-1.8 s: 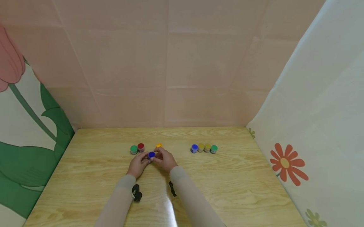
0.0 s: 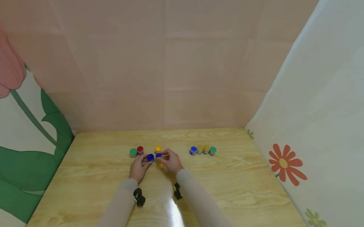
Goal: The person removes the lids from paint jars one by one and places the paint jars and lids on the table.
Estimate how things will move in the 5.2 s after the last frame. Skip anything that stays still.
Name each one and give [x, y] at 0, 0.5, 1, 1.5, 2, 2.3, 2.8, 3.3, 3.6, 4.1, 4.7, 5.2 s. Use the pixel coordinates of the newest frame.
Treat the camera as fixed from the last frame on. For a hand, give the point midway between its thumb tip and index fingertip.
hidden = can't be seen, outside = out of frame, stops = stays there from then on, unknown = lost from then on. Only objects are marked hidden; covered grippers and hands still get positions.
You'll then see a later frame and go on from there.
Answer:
dark blue paint jar: [151, 158] [150, 153] [150, 151] stops
dark blue jar lid: [159, 155] [157, 160] [153, 165] [155, 166] [155, 166] [155, 165] hidden hidden hidden hidden [154, 167] [154, 167]
red paint jar: [140, 152] [140, 152] [140, 152] [140, 152] [140, 152] [140, 152] [140, 152] [143, 155] [143, 157] [144, 160] stops
red jar lid: [140, 148] [140, 148] [140, 148] [140, 148] [140, 148] [140, 148] [140, 148] [142, 151] [144, 154] [145, 156] stops
left hand: [159, 158] [159, 154] [159, 151] [160, 151] [160, 151] [155, 154] [148, 148] [151, 151] [154, 154] [156, 157] stops
right hand: [168, 156] [165, 162] [160, 165] [162, 166] [162, 166] [162, 163] [156, 156] stops

